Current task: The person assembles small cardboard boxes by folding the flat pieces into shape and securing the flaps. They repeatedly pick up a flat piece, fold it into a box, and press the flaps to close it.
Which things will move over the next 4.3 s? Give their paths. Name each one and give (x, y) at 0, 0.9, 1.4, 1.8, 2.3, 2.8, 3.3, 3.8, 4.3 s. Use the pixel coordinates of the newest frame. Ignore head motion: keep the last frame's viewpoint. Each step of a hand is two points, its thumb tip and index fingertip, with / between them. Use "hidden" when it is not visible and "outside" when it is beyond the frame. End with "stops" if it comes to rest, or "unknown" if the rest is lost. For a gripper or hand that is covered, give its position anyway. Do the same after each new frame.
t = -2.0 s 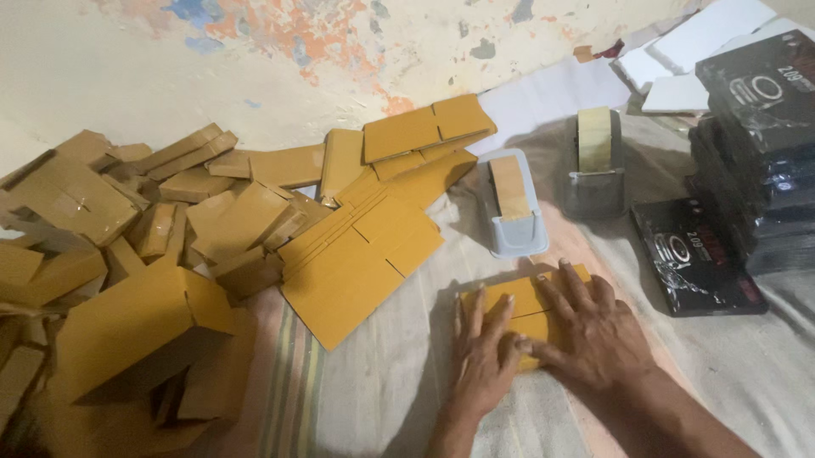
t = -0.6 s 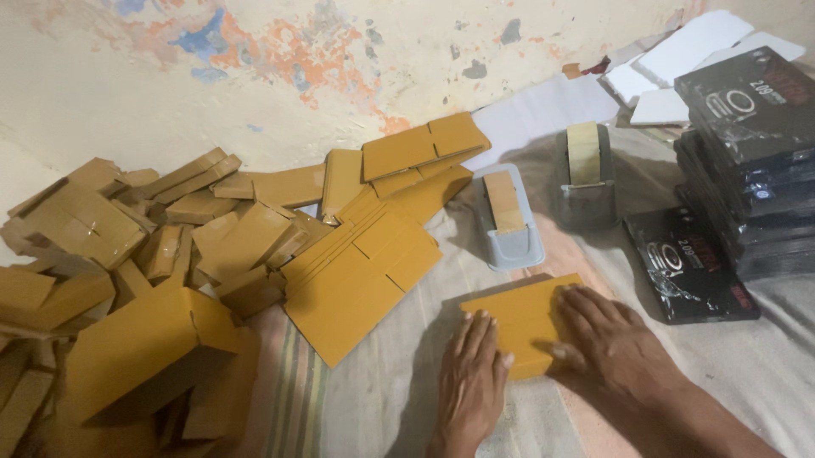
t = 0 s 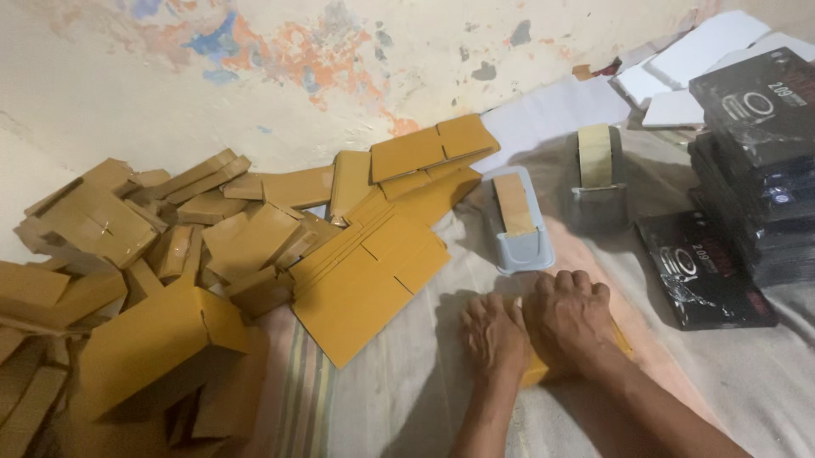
left hand: (516, 306)/(497, 306) (515, 295)/(505, 300) (514, 312)/(495, 286) (512, 318)/(460, 302) (499, 325)/(464, 311) (434, 343)/(460, 319) (366, 319)/(386, 311) (362, 305)/(373, 303) (347, 321)/(359, 319)
right hand: (527, 312)/(551, 293) (530, 308)/(551, 284) (552, 308)/(553, 271) (576, 308)/(568, 267) (576, 309)/(592, 288) (609, 299)/(589, 294) (424, 440)/(415, 413) (514, 421)/(498, 411) (514, 419)/(502, 414)

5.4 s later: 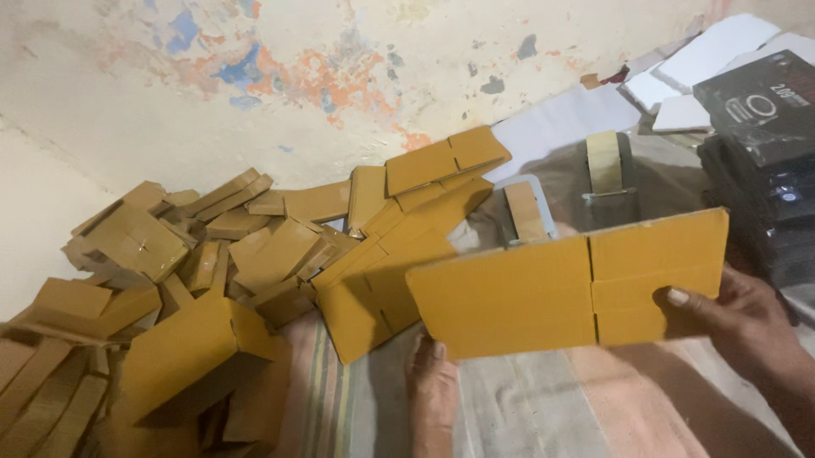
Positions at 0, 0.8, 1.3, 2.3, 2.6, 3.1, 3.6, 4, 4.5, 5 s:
small yellow-brown cardboard box: (568, 285) (571, 317) (567, 309) (584, 315) (581, 319) (583, 319) (581, 319) (575, 317) (571, 321) (574, 336)
left hand: (440, 350)/(437, 330) (549, 342)/(496, 276) (550, 336)/(519, 324) (483, 284)/(492, 266) (489, 295)/(490, 271) (479, 295)/(502, 281) (490, 289)/(495, 279) (513, 302)/(493, 286) (503, 303)/(493, 282) (504, 319)/(510, 297)
right hand: (670, 294)/(662, 276) (642, 256)/(619, 248) (673, 302)/(650, 258) (654, 251)/(645, 260) (612, 273)/(612, 273) (638, 284)/(633, 266) (627, 283)/(629, 258) (618, 292)/(604, 253) (627, 280)/(608, 272) (664, 298)/(627, 292)

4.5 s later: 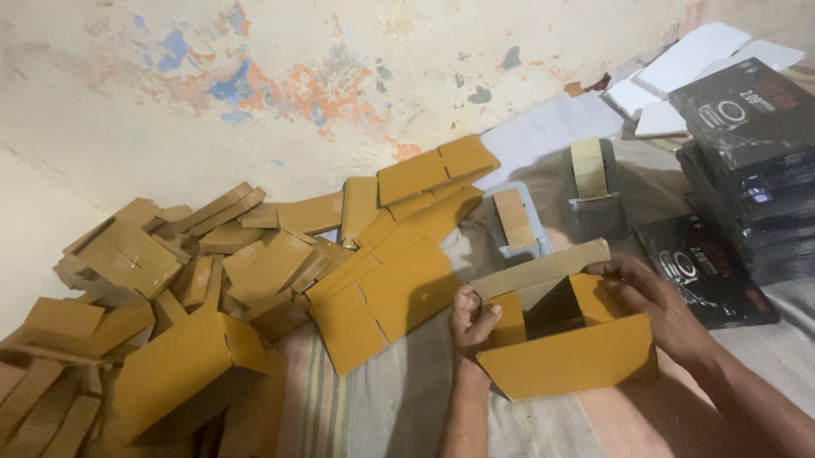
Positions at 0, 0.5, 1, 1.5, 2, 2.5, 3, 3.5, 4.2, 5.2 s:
left hand: (496, 309)/(486, 288) (497, 325)/(503, 303) (505, 323)/(494, 298) (474, 301)/(493, 288) (484, 304)/(478, 287) (484, 307)/(477, 284) (545, 287)/(536, 286) (564, 317)/(540, 284) (559, 378)/(516, 295) (544, 316)/(517, 288)
right hand: (616, 283)/(597, 275) (651, 299)/(616, 294) (618, 319)/(616, 278) (603, 264)/(590, 261) (519, 313)/(531, 264) (541, 295)/(553, 251) (558, 289)/(574, 277) (555, 289)/(568, 264) (560, 356)/(553, 285) (568, 293)/(568, 256)

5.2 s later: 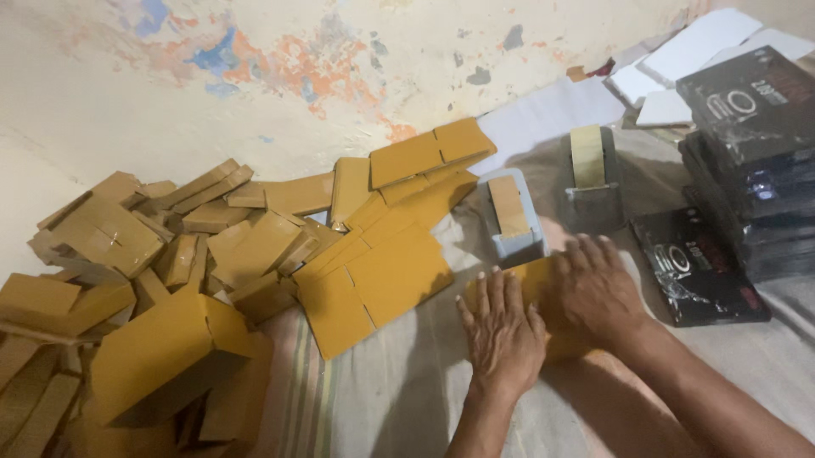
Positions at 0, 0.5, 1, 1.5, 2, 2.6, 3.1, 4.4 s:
left hand: (533, 307)/(508, 277) (521, 271)/(509, 274) (524, 274)/(517, 273) (518, 296)/(507, 266) (555, 352)/(511, 292) (520, 311)/(511, 299) (521, 285)/(498, 277) (509, 284)/(494, 278)
right hand: (558, 283)/(561, 246) (527, 274)/(544, 268) (532, 274)/(540, 270) (537, 278)/(562, 257) (593, 314)/(566, 267) (529, 298)/(566, 253) (539, 287)/(569, 259) (567, 275)/(574, 255)

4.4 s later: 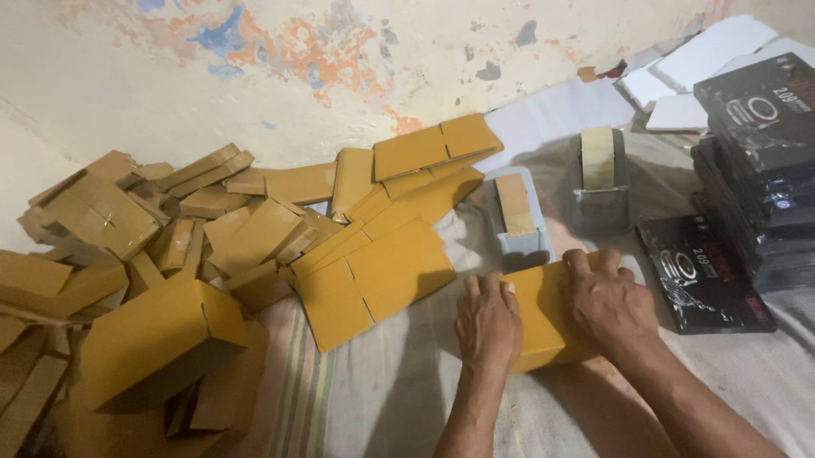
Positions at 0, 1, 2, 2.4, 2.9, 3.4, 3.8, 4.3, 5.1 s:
small yellow-brown cardboard box: (550, 314) (548, 318) (548, 319) (547, 320) (550, 318) (558, 315) (540, 315) (534, 288) (527, 338)
left hand: (512, 284)/(496, 277) (518, 280)/(500, 284) (513, 283)/(500, 288) (514, 286)/(497, 282) (531, 320)/(500, 285) (501, 291)/(490, 268) (504, 299)/(462, 275) (502, 309)/(457, 280) (484, 375)/(482, 356)
right hand: (570, 277)/(578, 257) (569, 272)/(585, 268) (548, 280)/(582, 276) (541, 279)/(574, 268) (544, 287)/(566, 270) (518, 331)/(514, 279) (589, 302)/(606, 262) (576, 283)/(601, 241) (600, 357)/(596, 350)

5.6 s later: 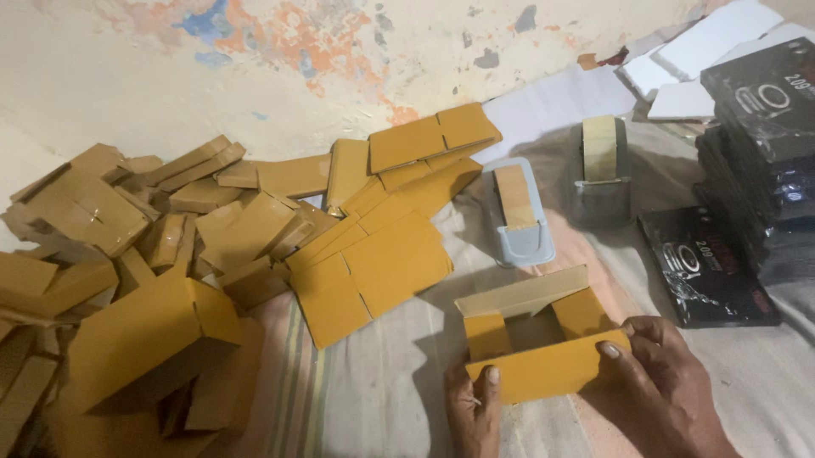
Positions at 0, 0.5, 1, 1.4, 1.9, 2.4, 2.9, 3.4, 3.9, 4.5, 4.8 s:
left hand: (495, 367)/(500, 352) (494, 360)/(430, 315) (507, 362)/(487, 325) (465, 366)/(447, 319) (529, 343)/(502, 313) (553, 313)/(528, 289) (549, 314)/(525, 285) (508, 308)/(500, 308) (510, 307)/(503, 312) (516, 309)/(505, 302) (534, 380)/(514, 324)
right hand: (616, 344)/(620, 337) (602, 343)/(613, 290) (578, 347)/(582, 296) (473, 366)/(485, 315) (536, 338)/(548, 293) (562, 337)/(569, 287) (558, 326)/(568, 281) (518, 309)/(533, 302) (546, 317)/(545, 299) (526, 328)/(534, 293) (539, 393)/(537, 306)

